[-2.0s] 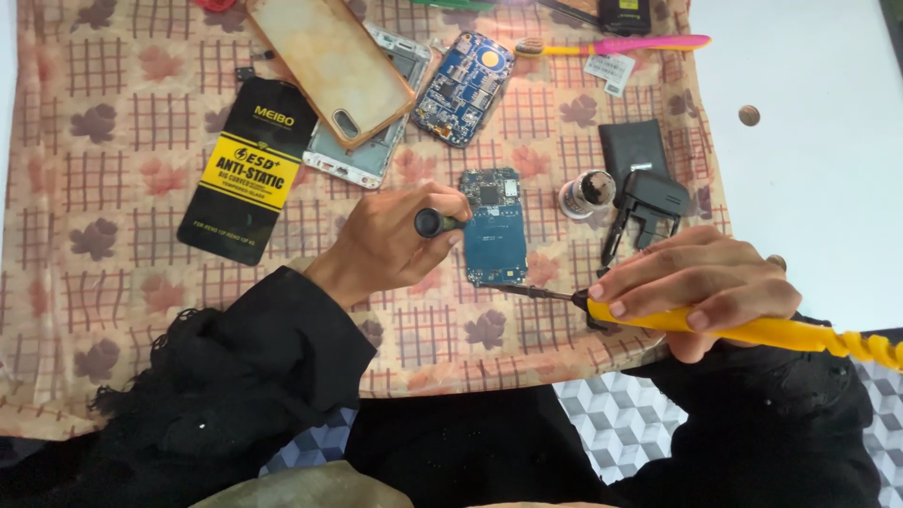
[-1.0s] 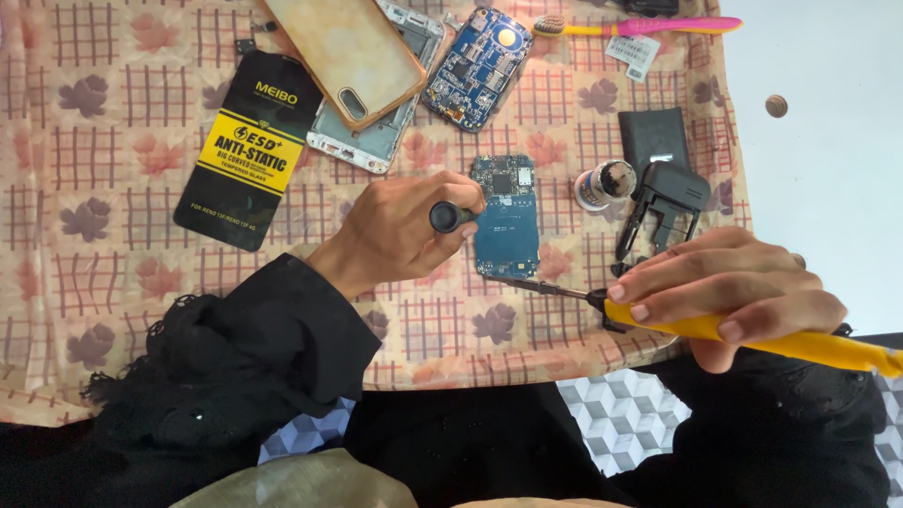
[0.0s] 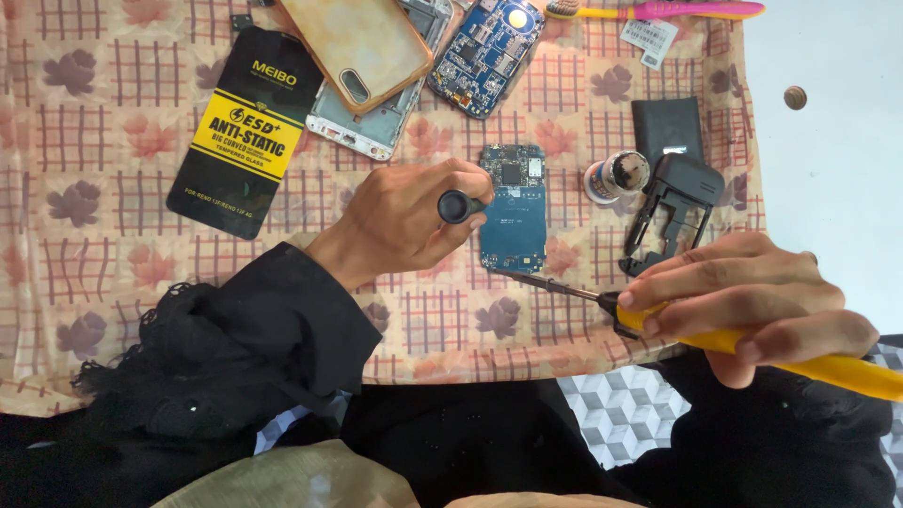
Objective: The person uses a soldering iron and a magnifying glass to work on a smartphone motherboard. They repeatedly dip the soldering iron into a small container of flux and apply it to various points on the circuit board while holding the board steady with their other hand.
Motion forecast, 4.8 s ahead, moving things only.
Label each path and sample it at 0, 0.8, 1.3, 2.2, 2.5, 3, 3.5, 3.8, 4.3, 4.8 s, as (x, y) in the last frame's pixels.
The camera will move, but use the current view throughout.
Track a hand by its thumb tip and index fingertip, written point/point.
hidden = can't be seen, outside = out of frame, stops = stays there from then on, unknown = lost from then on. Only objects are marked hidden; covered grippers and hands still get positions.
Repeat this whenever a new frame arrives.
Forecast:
right hand: (720, 363)/(747, 333) (729, 352)/(776, 322) (736, 367)/(744, 326) (716, 358)/(758, 323) (715, 331)/(754, 314) (722, 337)/(756, 315) (709, 337)/(752, 319) (715, 346)/(751, 316) (723, 344)/(754, 316) (730, 358)/(755, 329)

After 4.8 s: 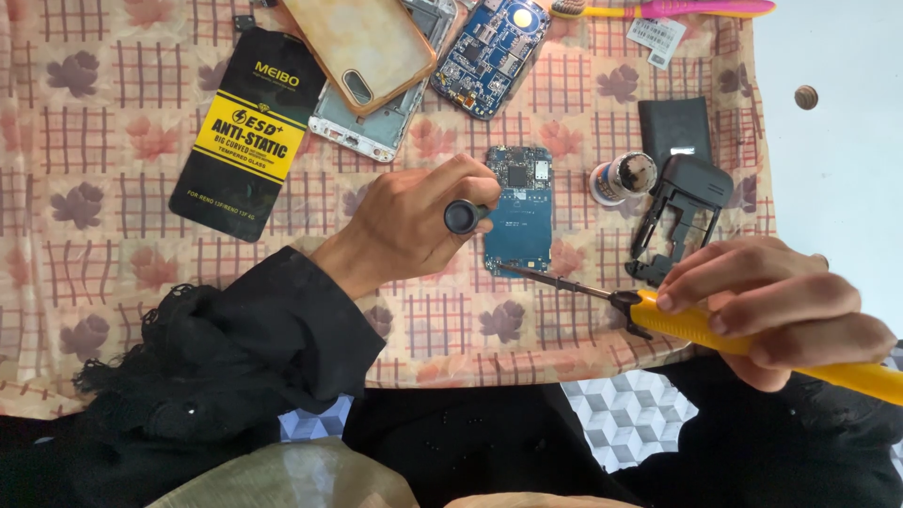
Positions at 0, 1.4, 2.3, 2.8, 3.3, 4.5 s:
right hand: (740, 368)/(767, 339) (743, 379)/(771, 343) (723, 382)/(764, 349) (725, 389)/(764, 349) (750, 367)/(788, 342) (758, 385)/(787, 343)

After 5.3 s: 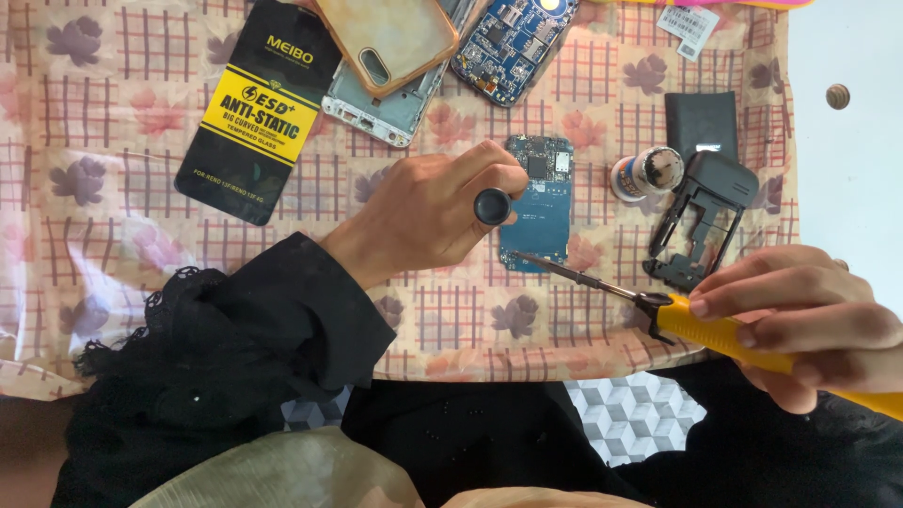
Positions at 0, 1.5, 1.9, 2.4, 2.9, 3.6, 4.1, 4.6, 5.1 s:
right hand: (751, 374)/(809, 352) (732, 369)/(797, 349) (725, 375)/(798, 353) (720, 372)/(801, 357) (723, 359)/(803, 348) (743, 370)/(797, 344) (749, 380)/(793, 347) (736, 378)/(784, 349) (735, 378)/(789, 348)

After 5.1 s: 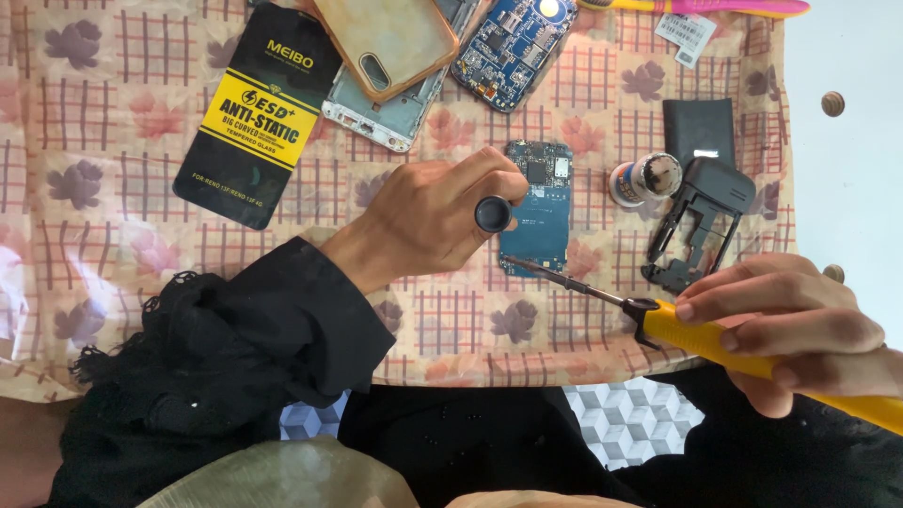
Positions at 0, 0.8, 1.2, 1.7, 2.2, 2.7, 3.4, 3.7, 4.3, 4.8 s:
yellow soldering iron: (705, 341) (714, 343) (711, 344) (710, 346) (711, 347) (710, 350) (732, 332) (752, 337) (713, 341) (710, 341)
right hand: (734, 385)/(787, 356) (720, 385)/(799, 362) (710, 380)/(794, 367) (726, 389)/(796, 368) (729, 377)/(804, 368) (725, 387)/(797, 369) (716, 349)/(797, 356) (749, 367)/(800, 348) (718, 368)/(800, 364) (714, 379)/(793, 364)

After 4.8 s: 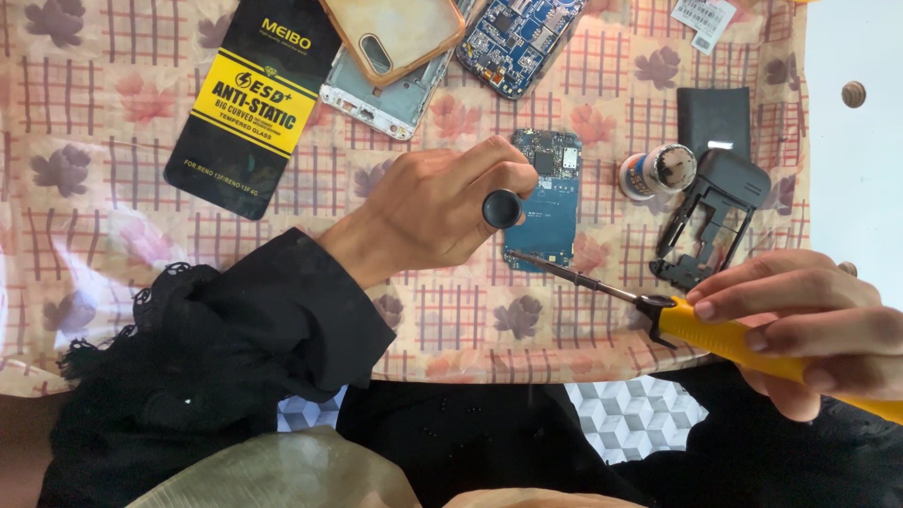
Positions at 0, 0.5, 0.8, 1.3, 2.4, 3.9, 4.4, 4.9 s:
right hand: (722, 377)/(808, 365) (717, 371)/(805, 370) (741, 382)/(813, 366) (714, 369)/(807, 371) (739, 403)/(815, 373) (731, 402)/(805, 378) (726, 407)/(800, 391) (733, 416)/(802, 388)

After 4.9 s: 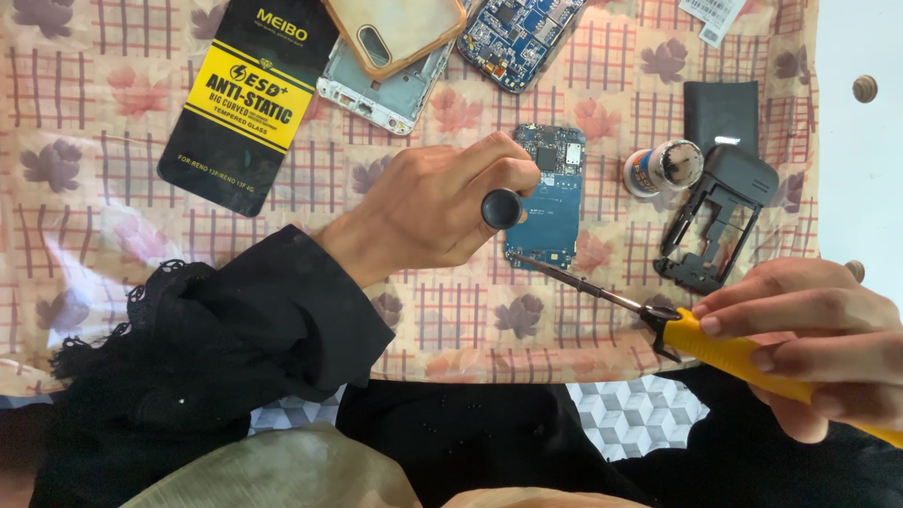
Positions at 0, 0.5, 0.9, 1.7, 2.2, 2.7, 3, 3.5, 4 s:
right hand: (738, 419)/(810, 392) (787, 438)/(814, 366) (739, 425)/(818, 387) (820, 459)/(836, 384) (782, 454)/(822, 392) (777, 429)/(788, 361) (826, 444)/(812, 366) (832, 448)/(809, 363) (821, 448)/(808, 367)

